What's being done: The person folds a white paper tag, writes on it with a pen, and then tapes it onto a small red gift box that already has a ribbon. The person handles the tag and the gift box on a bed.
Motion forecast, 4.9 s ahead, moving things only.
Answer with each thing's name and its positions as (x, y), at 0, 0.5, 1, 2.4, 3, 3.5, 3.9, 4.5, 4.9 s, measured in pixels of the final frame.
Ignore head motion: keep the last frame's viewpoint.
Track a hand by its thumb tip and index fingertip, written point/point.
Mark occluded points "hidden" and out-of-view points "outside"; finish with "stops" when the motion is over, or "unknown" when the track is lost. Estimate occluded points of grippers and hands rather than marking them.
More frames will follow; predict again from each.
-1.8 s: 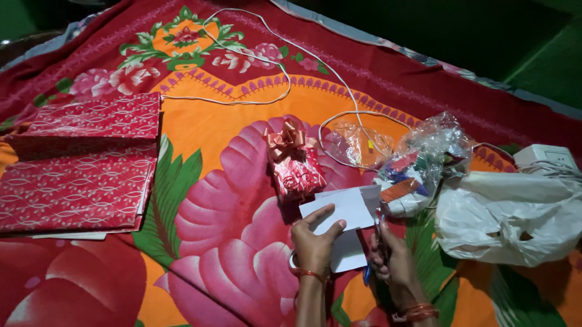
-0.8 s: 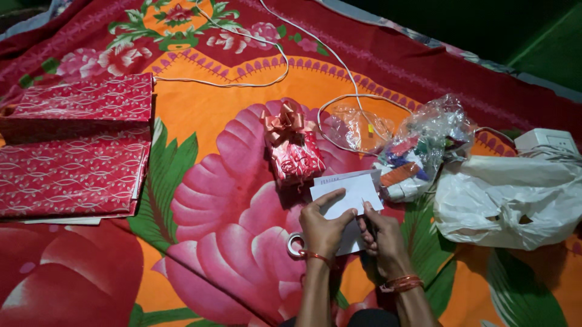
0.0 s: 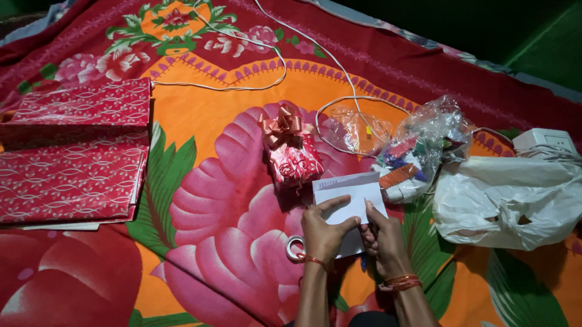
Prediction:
small white paper tag: (353, 203) (347, 208) (350, 214) (343, 203) (345, 205) (346, 208) (339, 200) (345, 213) (346, 220)
left hand: (358, 221)/(348, 200) (361, 226)/(353, 204) (360, 233)/(355, 210) (353, 215)/(343, 196) (361, 223)/(355, 202) (364, 224)/(357, 204) (356, 212)/(349, 197) (353, 208)/(349, 197) (357, 211)/(351, 199)
right hand: (371, 203)/(365, 228) (373, 203)/(369, 225) (378, 201)/(373, 223) (366, 210)/(365, 234) (369, 207)/(365, 228) (372, 210)/(365, 218) (375, 214)/(365, 230) (374, 213)/(371, 233) (369, 212)/(364, 229)

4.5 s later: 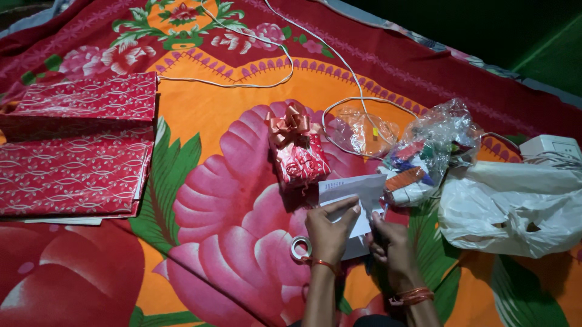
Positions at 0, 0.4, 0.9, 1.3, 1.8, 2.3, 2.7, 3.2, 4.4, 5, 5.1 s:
small white paper tag: (350, 213) (351, 221) (358, 225) (358, 222) (330, 208) (321, 148) (325, 143) (319, 149) (309, 155) (329, 156) (337, 164)
metal scissors: (375, 232) (372, 229) (377, 227) (388, 215) hidden hidden hidden hidden hidden hidden hidden
left hand: (358, 209)/(354, 197) (362, 212)/(356, 200) (369, 219)/(362, 201) (365, 219)/(357, 197) (343, 223)/(322, 171) (270, 153)/(275, 144) (298, 164)/(294, 163) (316, 178)/(302, 172) (301, 164)/(297, 164) (313, 163)/(288, 145) (326, 171)/(297, 150)
right hand: (379, 214)/(375, 234) (374, 213)/(368, 230) (379, 207)/(368, 223) (390, 204)/(373, 222) (345, 211)/(346, 210) (336, 152)/(340, 149) (342, 151)/(346, 146) (336, 155)/(339, 149) (325, 162)/(328, 160) (345, 159)/(350, 153) (352, 169)/(359, 162)

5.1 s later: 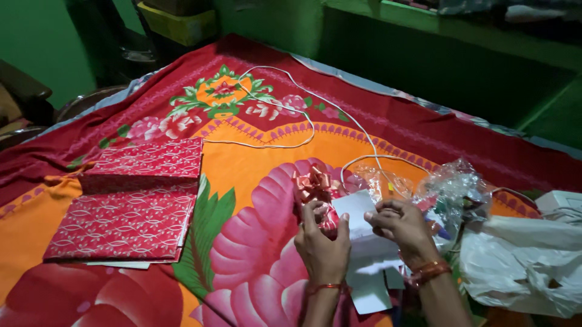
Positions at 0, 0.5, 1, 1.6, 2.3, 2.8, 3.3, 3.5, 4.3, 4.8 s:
small white paper tag: (355, 213) (372, 254) (377, 253) (391, 253) (404, 265) (412, 273) (416, 277) (419, 278) (423, 281) (407, 269)
metal scissors: hidden (409, 276) (416, 274) (402, 291) (406, 297) (407, 299) (407, 299) (409, 299) (411, 305) (414, 304)
left hand: (344, 217)/(321, 201) (367, 263)/(365, 255) (377, 267)/(378, 256) (389, 274)/(382, 250) (400, 288)/(397, 255) (404, 294)/(404, 258) (404, 299)/(405, 257) (405, 299)/(406, 258) (407, 309)/(409, 260) (400, 312)/(400, 252)
right hand: (368, 217)/(374, 211) (408, 287)/(426, 284) (417, 277)/(426, 273) (415, 283)/(407, 309) (410, 280)/(410, 308) (412, 280)/(404, 301) (413, 280)/(408, 303) (414, 280)/(407, 303) (411, 280)/(403, 293) (415, 285)/(411, 310)

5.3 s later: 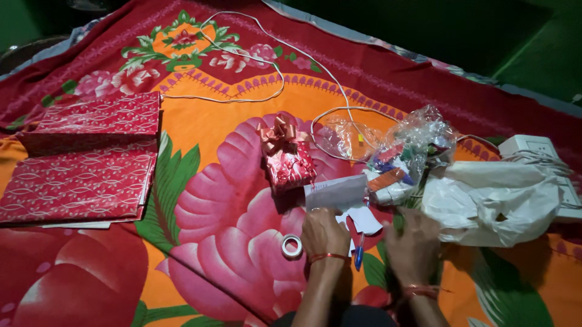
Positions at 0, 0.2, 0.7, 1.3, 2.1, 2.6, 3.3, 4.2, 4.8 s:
small white paper tag: (364, 219) (362, 220) (345, 169) (319, 142) (290, 163) (285, 160) (293, 165) (295, 156) (290, 155)
metal scissors: (400, 221) (419, 233) stops
red gift box with ribbon bow: (287, 155) (287, 155) (289, 156) (285, 156) (280, 155) (278, 146) (281, 150) (287, 153) (279, 158)
left hand: (338, 222)/(338, 212) (326, 214)/(326, 205) (288, 175)/(283, 165) (289, 182)/(290, 169) (314, 206)/(307, 200) (295, 177)/(289, 161) (302, 186)/(288, 164) (301, 183)/(293, 156) (299, 230)/(297, 223)
right hand: (381, 226)/(401, 211) (367, 224)/(377, 219) (346, 182)/(357, 175) (327, 157)/(327, 147) (299, 165)/(298, 155) (299, 164)/(306, 156) (305, 153)/(310, 150) (342, 144)/(348, 145) (346, 214)/(346, 205)

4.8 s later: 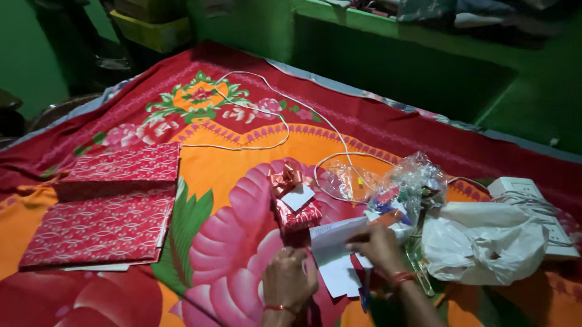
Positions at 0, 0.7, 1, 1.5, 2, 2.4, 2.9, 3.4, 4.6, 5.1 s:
roll of clear tape: (302, 281) (300, 276) (298, 276) (301, 281) (302, 255) (320, 221) (319, 224) (322, 241) (280, 205) hidden
left hand: (307, 263)/(305, 256) (300, 274)/(294, 261) (307, 276)/(296, 268) (305, 269)/(294, 275) (305, 247)/(298, 245) (321, 207)/(326, 212) (330, 212)/(324, 209) (329, 238)/(334, 234) (288, 201)/(282, 199) (286, 207)/(280, 206)
right hand: (351, 248)/(350, 239) (315, 286)/(314, 277) (310, 295)/(312, 280) (307, 291)/(312, 281) (312, 264)/(312, 263) (337, 224)/(333, 222) (355, 209)/(354, 204) (373, 217)/(368, 209) (322, 204)/(317, 201) (321, 209)/(316, 206)

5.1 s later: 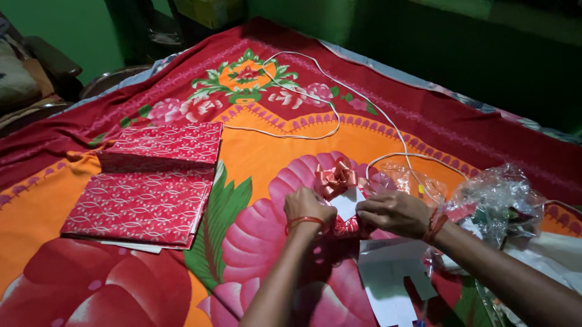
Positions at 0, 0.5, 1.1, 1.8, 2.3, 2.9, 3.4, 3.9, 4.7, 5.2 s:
metal scissors: (491, 307) (491, 307) (491, 307) (488, 288) (486, 276) (478, 292) (455, 268) (358, 233) (351, 230) (352, 226)
red gift box with ribbon bow: (342, 202) (342, 201) (341, 201) (342, 198) (344, 196) (350, 194) (352, 196) (353, 196) (362, 195) (360, 193)
left hand: (328, 210)/(320, 207) (331, 209)/(320, 204) (331, 210)/(319, 206) (330, 209)/(318, 205) (328, 210)/(321, 214) (339, 205)/(335, 210) (343, 203)/(341, 211) (342, 208)/(340, 212) (341, 204)/(343, 211) (341, 205)/(339, 218)
right hand: (368, 217)/(363, 213) (370, 215)/(361, 209) (381, 211)/(364, 211) (452, 217)/(449, 210) (474, 292)/(481, 295) (474, 296)/(487, 299) (457, 244)/(440, 239) (365, 221)/(364, 248) stops

